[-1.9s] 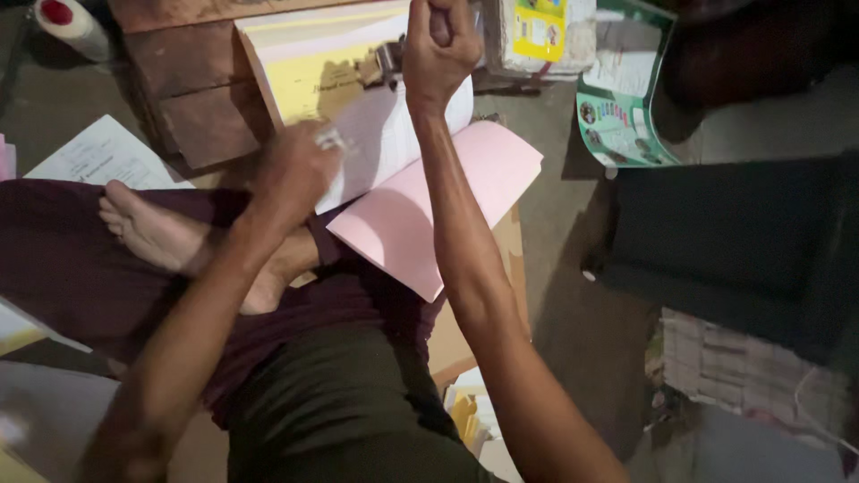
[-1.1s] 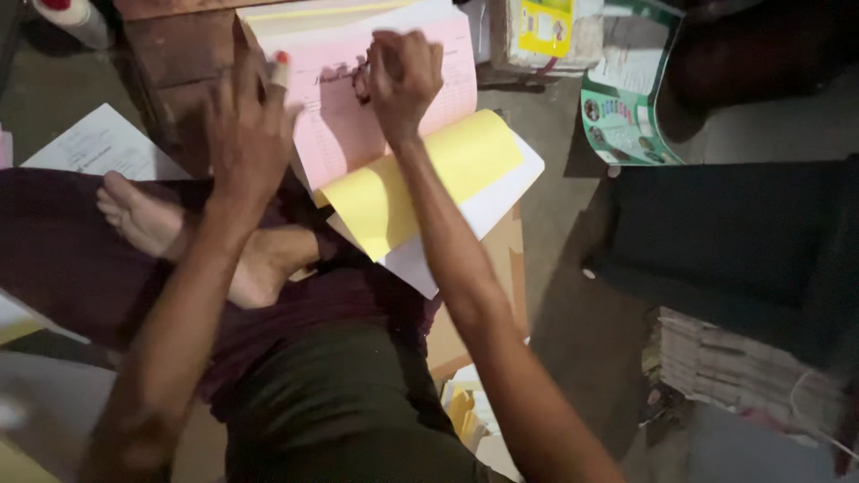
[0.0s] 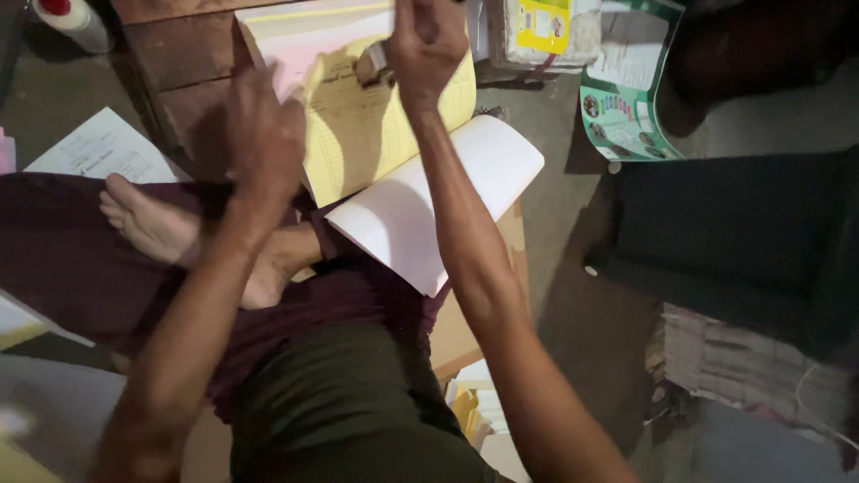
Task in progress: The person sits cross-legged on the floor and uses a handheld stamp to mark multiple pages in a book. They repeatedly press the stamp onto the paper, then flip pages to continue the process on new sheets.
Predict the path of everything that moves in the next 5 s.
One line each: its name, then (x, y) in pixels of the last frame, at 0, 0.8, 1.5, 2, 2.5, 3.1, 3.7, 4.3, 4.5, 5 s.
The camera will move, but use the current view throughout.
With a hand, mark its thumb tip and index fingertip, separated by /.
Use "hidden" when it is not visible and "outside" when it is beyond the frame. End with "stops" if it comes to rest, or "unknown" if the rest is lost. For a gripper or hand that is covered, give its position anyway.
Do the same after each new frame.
metal numbering stamp: (378, 62) (400, 111) (369, 90) (374, 89) (369, 84) (365, 99) (371, 88) (384, 68) (379, 76) (371, 92)
left hand: (306, 108)/(292, 86) (295, 119)/(279, 94) (306, 128)/(298, 101) (347, 171)/(342, 165) (359, 191)/(357, 180) (333, 153)/(322, 120) (310, 120)/(291, 86) (322, 121)/(317, 114) (362, 180)/(363, 175) (349, 164)/(342, 144)
right hand: outside/(406, 0) (417, 57)/(426, 34) (374, 45)/(377, 39) (386, 50)/(385, 44) (379, 41)/(386, 44) (375, 60)/(378, 56) (378, 46)/(382, 43) (417, 11)/(418, 4) (392, 32)/(396, 34) (384, 44)/(390, 43)

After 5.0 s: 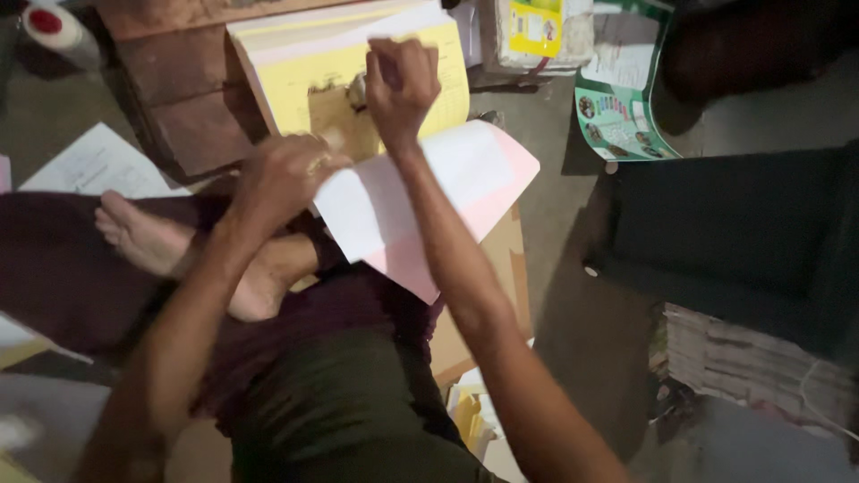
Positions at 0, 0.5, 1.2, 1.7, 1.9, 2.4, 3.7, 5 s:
metal numbering stamp: (360, 91) (357, 90) (356, 87) (361, 86) (373, 71) (374, 73) (358, 79) (352, 95)
left hand: (339, 165)/(331, 144) (346, 179)/(349, 174) (279, 107)/(261, 88) (285, 102)/(270, 88) (352, 177)/(347, 177) (353, 177)/(354, 176) (283, 109)/(267, 90) (330, 159)/(322, 149)
right hand: (371, 41)/(377, 41) (365, 47)/(371, 46) (363, 27)/(371, 35) (370, 30)/(376, 36) outside/(399, 9) (393, 5)/(399, 5) (366, 26)/(371, 26) (367, 55)/(369, 57)

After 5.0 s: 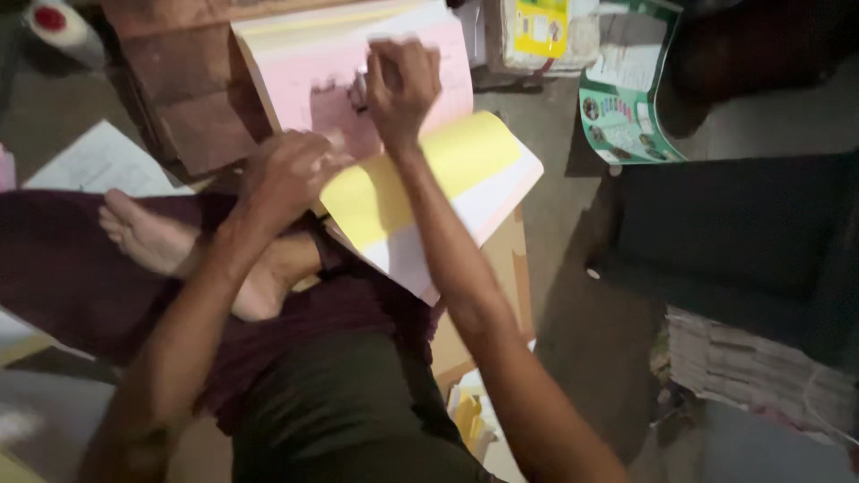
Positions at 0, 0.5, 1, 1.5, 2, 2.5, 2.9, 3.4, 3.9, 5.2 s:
metal numbering stamp: (361, 90) (359, 90) (361, 90) (364, 86) (364, 78) (361, 85) (363, 77) (356, 89) (357, 87) (390, 61)
left hand: (338, 155)/(329, 144) (335, 146)/(329, 132) (327, 145)/(319, 123) (330, 130)/(316, 112) (316, 118)/(300, 74) (313, 122)/(300, 103) (339, 160)/(339, 147) (330, 147)/(317, 135) (324, 147)/(315, 127) (360, 162)/(366, 158)
right hand: (376, 50)/(379, 52) (372, 43)/(376, 45) (374, 42)/(376, 39) (378, 33)/(378, 33) (371, 32)/(375, 33) (372, 42)/(376, 40) (373, 35)/(379, 41) (366, 44)/(372, 43) (372, 42)/(375, 42) outside

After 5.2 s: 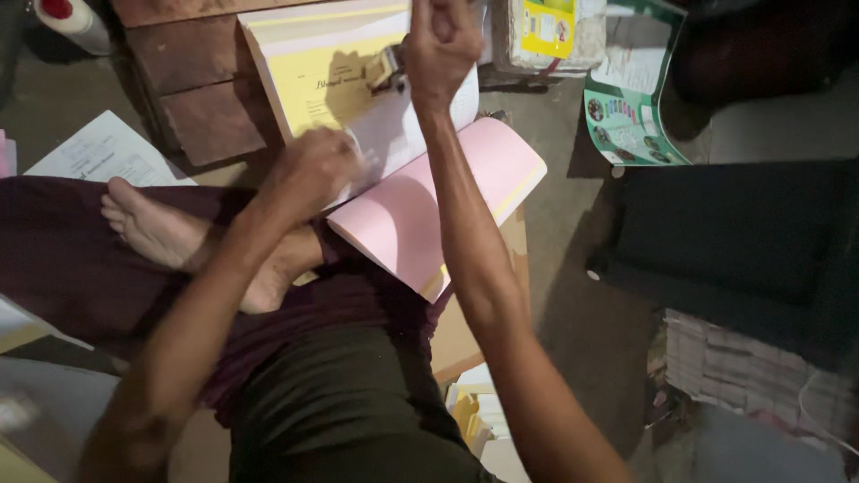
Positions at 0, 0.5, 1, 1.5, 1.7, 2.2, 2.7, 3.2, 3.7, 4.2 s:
metal numbering stamp: (388, 67) (390, 61) (389, 71) (382, 70) (356, 95) (360, 90) (356, 91) (358, 94) (403, 94) (453, 96)
left hand: (359, 167)/(365, 164) (355, 170)/(358, 165) (360, 168)/(356, 159) (347, 182)/(348, 179) (318, 147)/(305, 124) (318, 143)/(308, 121) (314, 144)/(309, 110) (336, 157)/(334, 150) (385, 229)/(387, 216) (414, 286)/(422, 249)
right hand: outside/(419, 6) outside/(423, 18) (417, 0)/(419, 6) outside/(410, 11) (361, 55)/(365, 54) (368, 50)/(372, 50) (362, 56)/(367, 55) (365, 56)/(368, 50) (423, 45)/(423, 40) (503, 55)/(499, 49)

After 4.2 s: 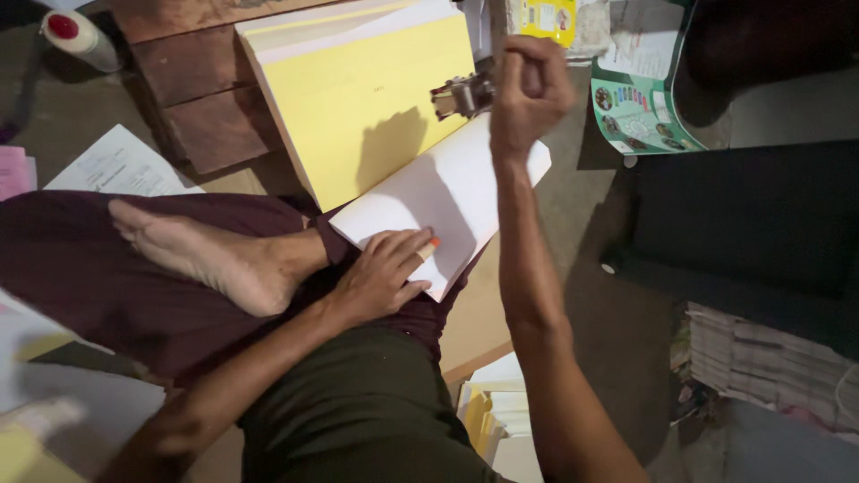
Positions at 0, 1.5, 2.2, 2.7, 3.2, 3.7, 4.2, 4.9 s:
metal numbering stamp: (464, 95) (450, 57) outside outside stops
book of white, yellow and pink forms: (400, 152) (404, 151) (401, 148) (399, 148) (406, 137) (405, 139) (389, 129) (406, 156)
loose yellow form sheet: (370, 110) (391, 110) (386, 109) (414, 123) (444, 173) (442, 181) (491, 185) (411, 138)
left hand: (426, 286)/(434, 248) (318, 130)/(309, 103) (319, 119)/(306, 79) (354, 173)/(353, 165) (372, 219)/(329, 156) (356, 207)/(331, 150) (380, 219)/(349, 154) (352, 194)/(334, 146)
right hand: (515, 52)/(511, 47) outside outside (465, 84)/(498, 62) (471, 162)/(467, 157) (480, 155)/(475, 156) (542, 172)/(534, 155) (409, 69)/(401, 45)

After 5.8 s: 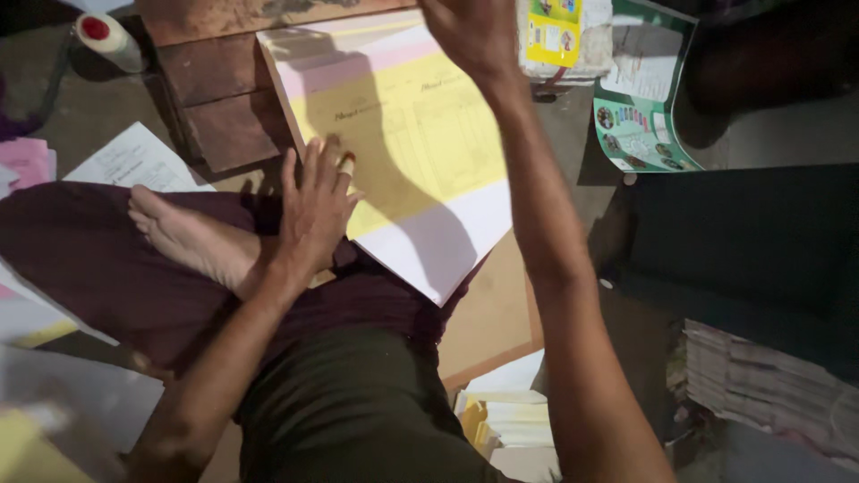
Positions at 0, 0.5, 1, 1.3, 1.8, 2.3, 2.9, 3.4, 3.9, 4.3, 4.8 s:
metal numbering stamp: (409, 64) (450, 111) (425, 109) (427, 108) (401, 120) (412, 103) (388, 115) (371, 111) (377, 113) (481, 113) (524, 183)
loose yellow form sheet: (400, 142) (398, 148) (395, 148) (394, 147) (399, 145) (397, 145) (399, 143) (391, 138) (393, 141) (398, 130) (423, 146)
left hand: (361, 196)/(345, 166) (359, 199)/(350, 164) (363, 198)/(354, 163) (370, 205)/(355, 162) (379, 204)/(354, 163) (382, 207)/(357, 155) (379, 182)/(362, 153) (377, 163)/(372, 133) (376, 167)/(378, 134) (355, 147)/(354, 129) (340, 139)/(336, 120)

